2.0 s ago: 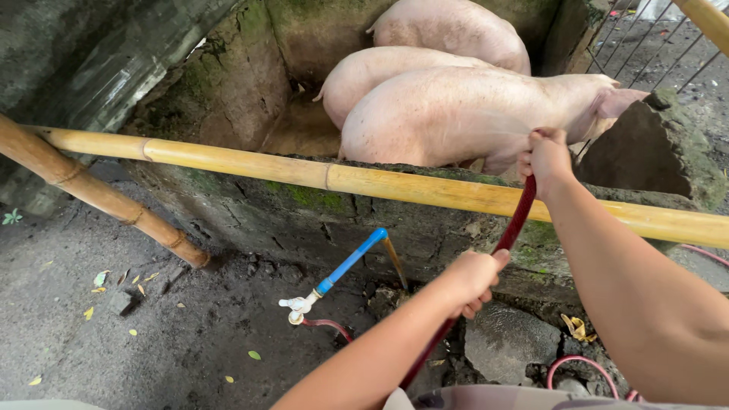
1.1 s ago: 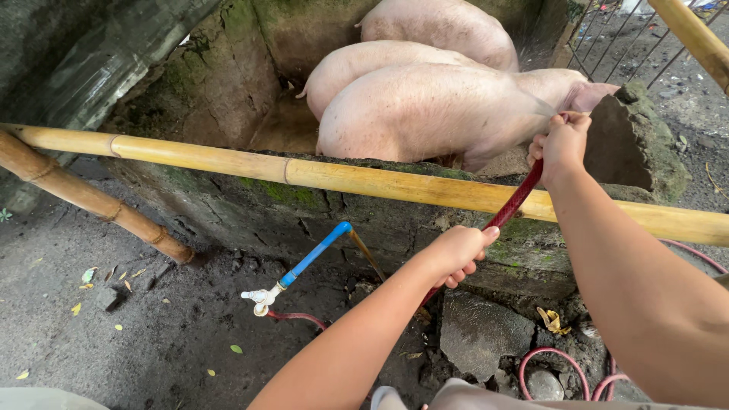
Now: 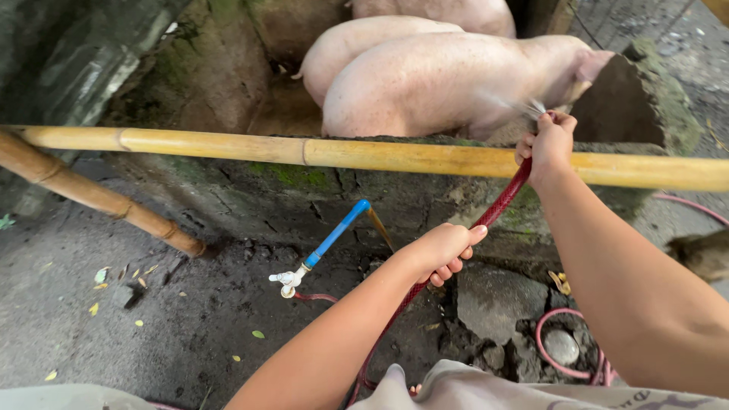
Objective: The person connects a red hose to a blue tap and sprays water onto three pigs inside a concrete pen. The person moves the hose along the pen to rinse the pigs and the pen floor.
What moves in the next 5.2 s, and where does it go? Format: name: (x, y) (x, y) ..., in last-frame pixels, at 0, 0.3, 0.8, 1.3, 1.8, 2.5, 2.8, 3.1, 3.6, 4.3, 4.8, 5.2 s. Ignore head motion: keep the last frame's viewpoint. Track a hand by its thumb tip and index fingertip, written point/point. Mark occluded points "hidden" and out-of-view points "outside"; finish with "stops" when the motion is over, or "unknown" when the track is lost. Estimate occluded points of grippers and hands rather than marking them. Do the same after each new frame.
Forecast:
red garden hose: (505, 198) (514, 211) (611, 264) outside outside outside outside outside outside outside (686, 6) (681, 0)
left hand: (484, 228)/(459, 253) (495, 241)/(472, 268) (596, 298)/(562, 331) outside outside outside outside outside outside outside outside outside
right hand: (544, 116)/(547, 117) (558, 119)/(555, 121) (648, 158)/(650, 160) outside outside outside outside outside outside outside outside outside

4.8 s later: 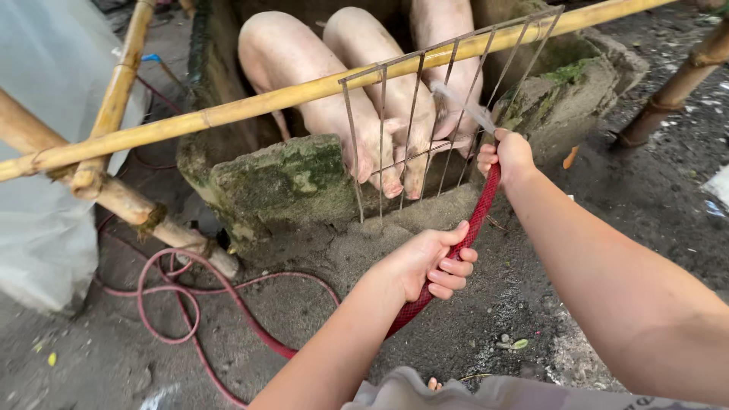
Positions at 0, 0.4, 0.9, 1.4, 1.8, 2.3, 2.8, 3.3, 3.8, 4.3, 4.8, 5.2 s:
red garden hose: (483, 205) (479, 192) (462, 137) (470, 90) (463, 74) (474, 65) (484, 61) (487, 59) (482, 68) (481, 69) (484, 63) (493, 54)
left hand: (467, 219)/(460, 254) (466, 215)/(461, 251) (454, 155)/(452, 191) (466, 100)/(464, 133) (459, 78)/(457, 106) (473, 68)/(468, 94) (483, 62)/(477, 87) (487, 57)/(481, 84) (483, 70)/(480, 96) (482, 68)/(478, 93) (490, 59)/(489, 85) (502, 50)/(506, 77)
right hand: (498, 132)/(497, 135) (483, 119)/(483, 117) (455, 61)/(455, 61) (458, 23)/(457, 23) (462, 18)/(463, 18) (481, 15)/(481, 17) (489, 9)/(490, 12) (489, 9)/(489, 10) (476, 27)/(477, 26) (477, 27)/(479, 27) (473, 23)/(475, 23) (471, 13)/(472, 13)

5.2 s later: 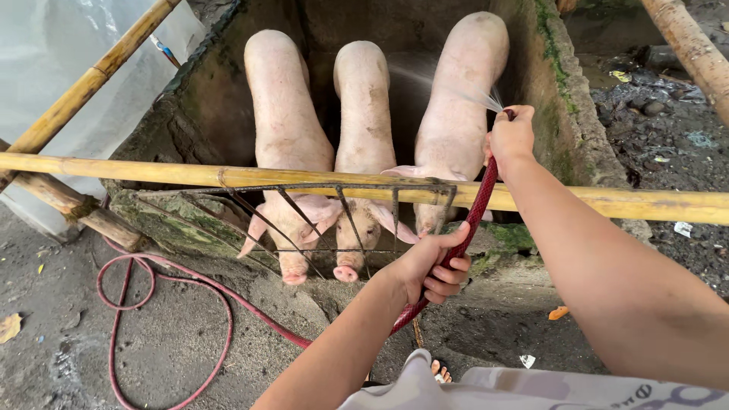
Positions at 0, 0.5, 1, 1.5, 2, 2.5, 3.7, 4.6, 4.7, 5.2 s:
red garden hose: (482, 198) (489, 200) (489, 203) (477, 227) (487, 226) (498, 227) (446, 225) (409, 250) (409, 249) (413, 241)
left hand: (464, 219)/(445, 263) (472, 219)/(450, 262) (472, 223)/(450, 265) (465, 245)/(447, 285) (471, 243)/(450, 279) (483, 245)/(460, 280) (425, 248)/(410, 288) (375, 281)/(356, 326) (375, 278)/(355, 324) (377, 273)/(354, 318)
right hand: (502, 114)/(506, 112) (517, 115)/(520, 117) (518, 117)/(520, 118) (486, 162)/(487, 160) (512, 168)/(515, 165) (522, 170)/(523, 169) (465, 164)/(468, 163) (444, 172)/(451, 170) (444, 168)/(451, 166) (458, 159)/(463, 159)

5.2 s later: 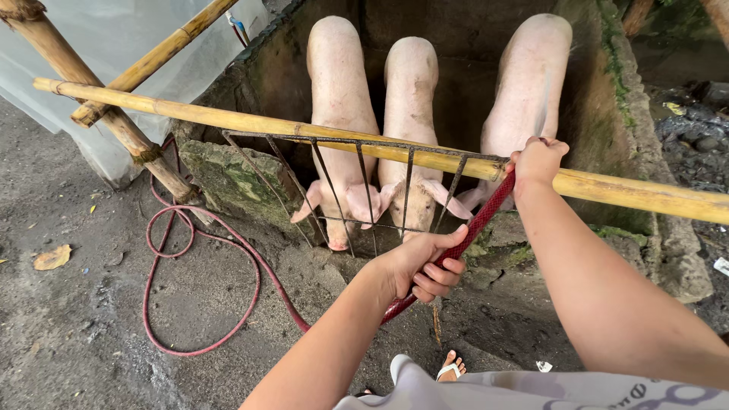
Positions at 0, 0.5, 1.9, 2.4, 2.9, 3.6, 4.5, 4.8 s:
red garden hose: (489, 208) (492, 206) (502, 182) (512, 161) (496, 160) (458, 175) stops
left hand: (465, 225)/(439, 263) (467, 226)/(442, 261) (479, 195)/(453, 232) (487, 177)/(461, 215) (474, 178)/(451, 218) (437, 194)/(419, 235) stops
right hand: (535, 142)/(540, 143) (532, 141)/(537, 141) (550, 117)/(552, 112) (562, 94)/(565, 87) (527, 95)/(534, 92) (476, 111)/(474, 109) (480, 115)/(480, 112) (478, 118)/(482, 112)

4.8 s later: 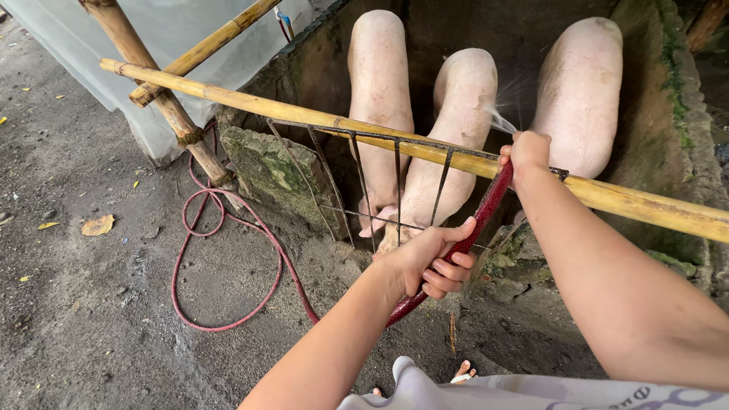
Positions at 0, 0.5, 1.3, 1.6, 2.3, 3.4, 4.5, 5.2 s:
left hand: (473, 217)/(449, 257) (472, 214)/(449, 254) (473, 208)/(449, 248) (471, 210)/(448, 250) (470, 202)/(447, 243) (474, 224)/(450, 259) (476, 221)/(451, 259) (465, 222)/(440, 260)
right hand: (519, 141)/(524, 134) (515, 134)/(512, 132) (517, 131)/(522, 126) (515, 135)/(515, 133) (514, 123)/(515, 119) (518, 153)/(517, 153) (514, 144)/(509, 143) (504, 146)/(500, 146)

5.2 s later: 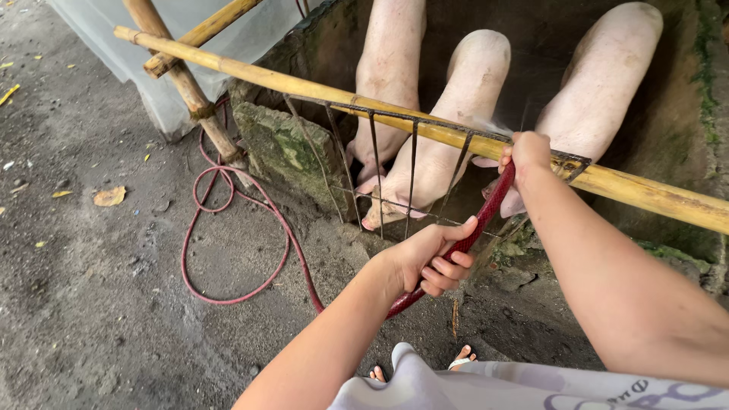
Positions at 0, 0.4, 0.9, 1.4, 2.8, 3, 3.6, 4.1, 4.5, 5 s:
red garden hose: (493, 202) (458, 244) (454, 303) (464, 330) (373, 325) (374, 325) (362, 311) (319, 308) (324, 305) (340, 323)
left hand: (474, 217)/(447, 255) (434, 267)/(409, 307) (420, 326)/(386, 359) (429, 358)/(388, 393) (322, 345)/(282, 378) (320, 343)/(279, 377) (302, 337)/(263, 373) (263, 335)/(224, 375) (266, 333)/(227, 372) (280, 348)/(239, 379)
right hand: (518, 138)/(513, 138) (479, 181)/(480, 180) (508, 234)/(513, 235) (534, 257)/(539, 258) (466, 254)/(468, 256) (469, 253)/(473, 257) (442, 232)/(446, 235) (382, 226)/(386, 228) (391, 227)/(398, 228) (419, 253)/(424, 257)

